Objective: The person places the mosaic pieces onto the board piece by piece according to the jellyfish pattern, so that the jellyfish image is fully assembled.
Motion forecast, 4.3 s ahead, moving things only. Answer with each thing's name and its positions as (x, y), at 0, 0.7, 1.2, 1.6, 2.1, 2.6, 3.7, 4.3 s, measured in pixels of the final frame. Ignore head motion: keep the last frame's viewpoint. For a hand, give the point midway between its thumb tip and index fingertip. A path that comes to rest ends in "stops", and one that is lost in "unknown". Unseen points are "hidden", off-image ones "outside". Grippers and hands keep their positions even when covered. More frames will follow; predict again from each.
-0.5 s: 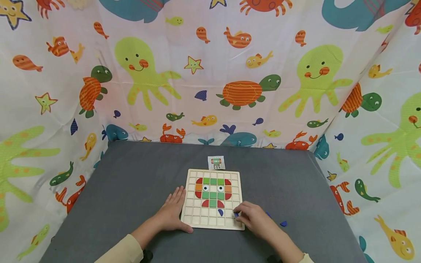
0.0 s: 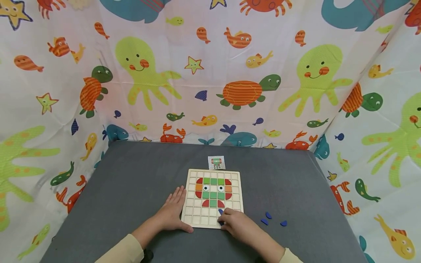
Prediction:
blue semicircle mosaic piece: (284, 224) (284, 224) (284, 224) (284, 224) (286, 223) (280, 218) (214, 210) (213, 212)
right hand: (221, 223) (222, 220) (261, 216) (282, 226) (285, 220) (277, 218) (213, 211) (240, 206)

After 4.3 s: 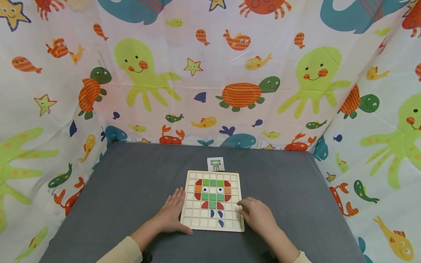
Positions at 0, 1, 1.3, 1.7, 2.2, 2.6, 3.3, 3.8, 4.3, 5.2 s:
blue semicircle mosaic piece: hidden (271, 215) (273, 216) (272, 215) (228, 214) (212, 221) stops
blue semicircle mosaic piece: (264, 223) (264, 223) (264, 223) (264, 223) (264, 223) (264, 223) (264, 223) (264, 221) (268, 216) (269, 216)
right hand: (239, 208) (271, 216) (271, 216) (269, 216) (228, 213) (212, 222) (225, 214) (263, 221) (268, 218) (267, 216)

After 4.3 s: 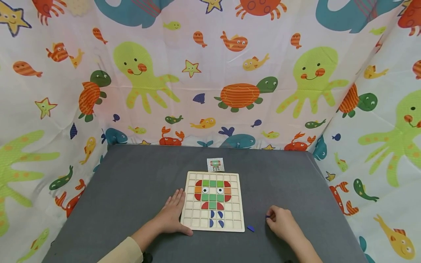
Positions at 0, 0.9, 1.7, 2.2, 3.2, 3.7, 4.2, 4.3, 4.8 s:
blue semicircle mosaic piece: (268, 216) (269, 216) (209, 210) (205, 212) stops
blue semicircle mosaic piece: (251, 229) (251, 229) (251, 229) (251, 229) (251, 228) (252, 227) (251, 220) stops
right hand: (268, 218) (267, 216) (209, 209) (206, 213) (252, 226) (251, 226) (250, 220) stops

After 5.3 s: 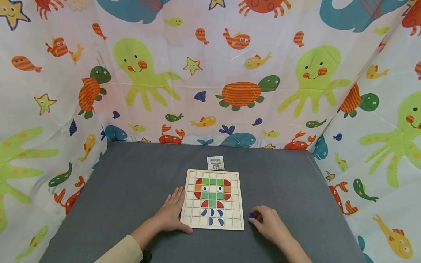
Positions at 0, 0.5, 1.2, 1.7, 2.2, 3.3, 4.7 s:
blue semicircle mosaic piece: (252, 216) (239, 209) (225, 206) (207, 210) (202, 219) hidden hidden
right hand: (250, 215) (238, 209) (224, 206) (208, 210) (202, 219) stops

